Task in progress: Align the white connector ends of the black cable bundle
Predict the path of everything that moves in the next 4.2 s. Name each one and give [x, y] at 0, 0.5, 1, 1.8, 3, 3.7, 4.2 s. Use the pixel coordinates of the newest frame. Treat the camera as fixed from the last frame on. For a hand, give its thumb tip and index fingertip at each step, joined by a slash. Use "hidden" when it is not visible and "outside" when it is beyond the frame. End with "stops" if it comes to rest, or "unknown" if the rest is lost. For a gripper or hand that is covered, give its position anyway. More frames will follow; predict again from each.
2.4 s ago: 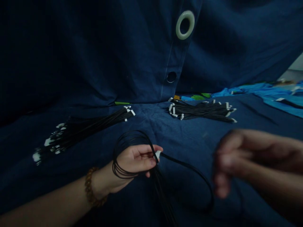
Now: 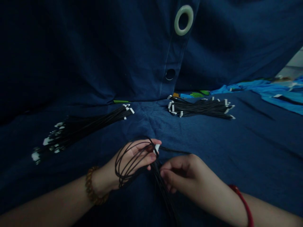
right hand: [165, 173]/[163, 187] [206, 162]/[201, 169] [198, 155]/[199, 164] [177, 167]/[177, 169] [187, 198]/[182, 211] [202, 155]/[195, 166] unknown

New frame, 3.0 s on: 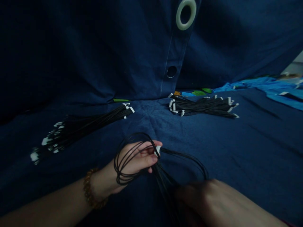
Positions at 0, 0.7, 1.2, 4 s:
right hand: [189, 202]/[184, 216] [205, 158]/[198, 170] unknown

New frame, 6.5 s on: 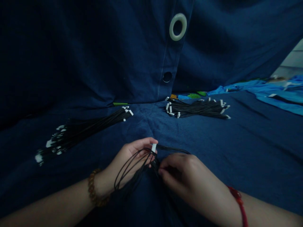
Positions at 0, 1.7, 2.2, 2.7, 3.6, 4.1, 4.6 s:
right hand: [163, 171]/[159, 177] [176, 168]/[173, 173] [174, 169]/[175, 179] [185, 159]/[184, 162] [182, 172]/[172, 173] unknown

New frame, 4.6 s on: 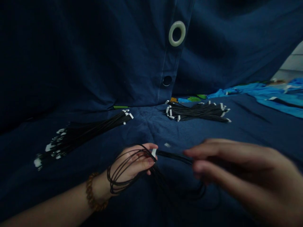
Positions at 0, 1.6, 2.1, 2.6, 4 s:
black cable bundle with white connectors: [153, 158] [156, 163] [156, 160] [153, 155] [152, 157]
right hand: [190, 168]/[183, 163] [175, 168]/[171, 175] [175, 165]/[171, 169] [177, 188]/[173, 205] [159, 174]/[158, 189]

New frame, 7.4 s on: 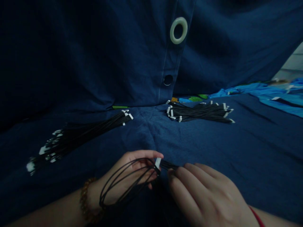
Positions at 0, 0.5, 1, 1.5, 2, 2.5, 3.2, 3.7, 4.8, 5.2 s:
black cable bundle with white connectors: [157, 168] [156, 165] [154, 160] [154, 160] [153, 159] [155, 166] [156, 169] stops
right hand: [177, 186]/[170, 189] [185, 171]/[185, 178] unknown

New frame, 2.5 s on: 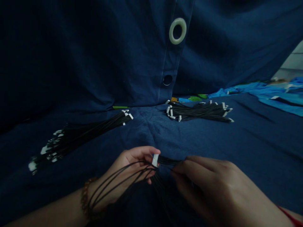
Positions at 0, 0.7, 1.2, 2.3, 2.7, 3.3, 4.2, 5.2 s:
black cable bundle with white connectors: [155, 165] [156, 167] [157, 169] [158, 169] [157, 167] [156, 167] [159, 170] [158, 170]
left hand: [157, 171]/[159, 153] [158, 173]/[160, 154] [159, 172]/[161, 155] [160, 172]/[163, 157] [160, 171]/[161, 156] [159, 174]/[159, 155] [161, 174]/[162, 159] [159, 177]/[161, 158]
right hand: [181, 176]/[180, 186] [178, 177]/[180, 185] [179, 179]/[181, 186] [173, 173]/[175, 185] [172, 170]/[169, 178] [172, 173]/[167, 177] [173, 175]/[172, 184] [172, 178]/[170, 184]

